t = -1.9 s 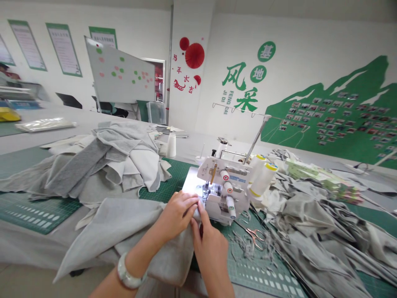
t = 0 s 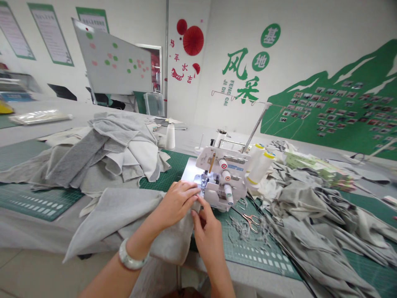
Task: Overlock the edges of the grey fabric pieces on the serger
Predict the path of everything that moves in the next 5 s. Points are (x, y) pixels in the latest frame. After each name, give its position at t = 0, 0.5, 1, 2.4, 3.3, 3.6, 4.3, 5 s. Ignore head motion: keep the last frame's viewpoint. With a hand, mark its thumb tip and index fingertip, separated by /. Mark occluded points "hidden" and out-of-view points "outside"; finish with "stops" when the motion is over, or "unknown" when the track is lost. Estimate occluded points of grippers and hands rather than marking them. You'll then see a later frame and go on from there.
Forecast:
light grey fabric piece: (136, 214) (136, 214) (136, 213) (136, 210) (138, 210) (140, 209) (144, 208) (147, 205)

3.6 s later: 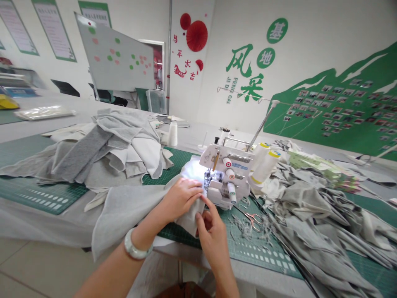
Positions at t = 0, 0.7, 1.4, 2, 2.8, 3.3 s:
light grey fabric piece: (145, 205) (148, 205) (151, 201) (153, 199) stops
left hand: (200, 194)/(206, 193) (199, 193)/(205, 192) (196, 194)/(204, 196) (192, 193)/(204, 193) (191, 192)/(205, 190) (197, 192)/(207, 194)

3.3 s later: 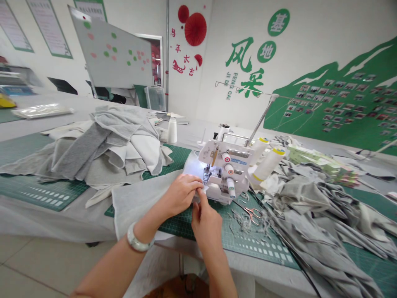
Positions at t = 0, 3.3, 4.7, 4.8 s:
light grey fabric piece: (154, 194) (164, 195) (169, 232) (172, 229)
left hand: (196, 187)/(206, 189) (211, 136)/(210, 141) (190, 185)/(197, 181) (199, 184)/(204, 182)

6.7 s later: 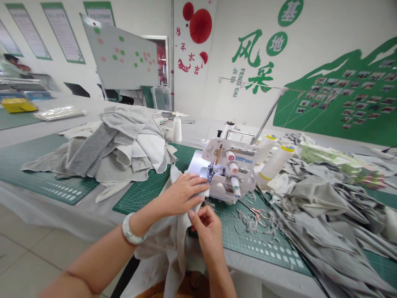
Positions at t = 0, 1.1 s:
right hand: (190, 211)/(198, 220) (201, 205)/(210, 200)

